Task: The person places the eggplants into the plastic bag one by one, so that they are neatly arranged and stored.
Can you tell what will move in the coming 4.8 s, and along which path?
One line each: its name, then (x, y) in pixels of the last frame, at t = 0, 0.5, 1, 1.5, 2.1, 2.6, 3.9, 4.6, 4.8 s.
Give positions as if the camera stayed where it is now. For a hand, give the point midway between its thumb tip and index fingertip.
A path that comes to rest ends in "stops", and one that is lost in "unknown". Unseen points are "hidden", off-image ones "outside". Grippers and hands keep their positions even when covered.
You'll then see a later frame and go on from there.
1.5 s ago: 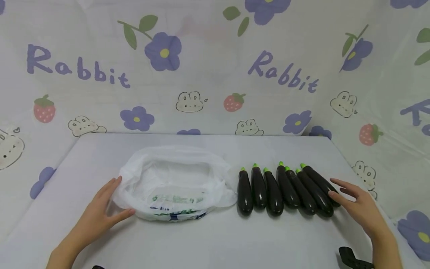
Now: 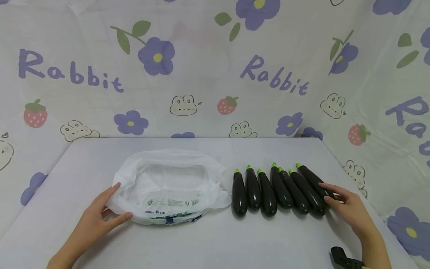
dark purple eggplant with green stem: (314, 181) (321, 176) (315, 171) (310, 168) (297, 166) (283, 169) (227, 183) (180, 189) (170, 190)
right hand: (315, 184) (318, 179) (313, 176) (308, 175) (298, 175) (287, 176) (238, 187) (194, 189) (185, 188)

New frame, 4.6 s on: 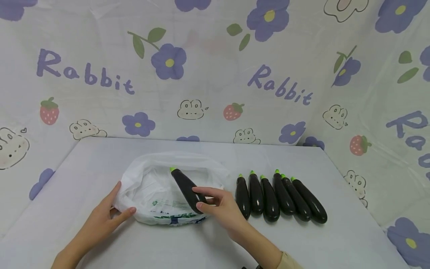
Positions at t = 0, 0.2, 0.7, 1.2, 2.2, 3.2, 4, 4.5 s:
dark purple eggplant with green stem: (188, 190) (179, 190) (163, 190) (152, 186) (141, 190) (140, 191) stops
right hand: (200, 191) (190, 190) (175, 187) (162, 183) (156, 190) (155, 192) stops

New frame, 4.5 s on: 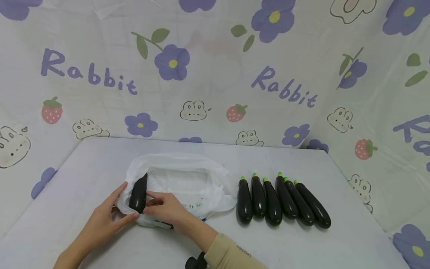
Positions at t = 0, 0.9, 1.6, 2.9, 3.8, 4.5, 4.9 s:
right hand: (155, 194) (214, 174) (276, 186) (309, 198) (308, 199) (309, 199) (313, 195)

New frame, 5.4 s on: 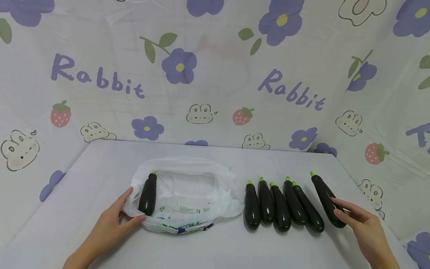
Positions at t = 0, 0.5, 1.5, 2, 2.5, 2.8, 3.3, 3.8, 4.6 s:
dark purple eggplant with green stem: (328, 200) (322, 198) (314, 195) (309, 196) (305, 196) (298, 197) (288, 203) (278, 205) (249, 206)
right hand: (324, 196) (321, 195) (315, 195) (311, 195) (307, 196) (300, 196) (290, 197) (281, 200) (255, 201)

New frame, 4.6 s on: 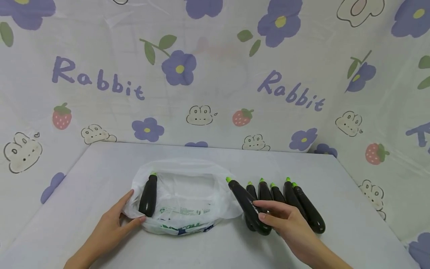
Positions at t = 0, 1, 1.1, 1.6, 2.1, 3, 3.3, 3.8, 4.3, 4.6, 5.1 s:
dark purple eggplant with green stem: (249, 207) (213, 203) (208, 203) (188, 198) (173, 196) (162, 198) stops
right hand: (255, 202) (221, 197) (216, 196) (197, 190) (182, 188) (170, 193) stops

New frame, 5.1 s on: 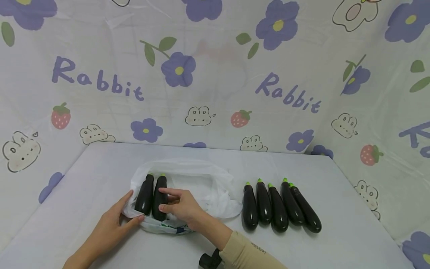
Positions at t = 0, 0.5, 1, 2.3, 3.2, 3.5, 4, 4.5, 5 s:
right hand: (168, 192) (168, 192) (188, 200) (302, 191) (307, 202) (306, 201) stops

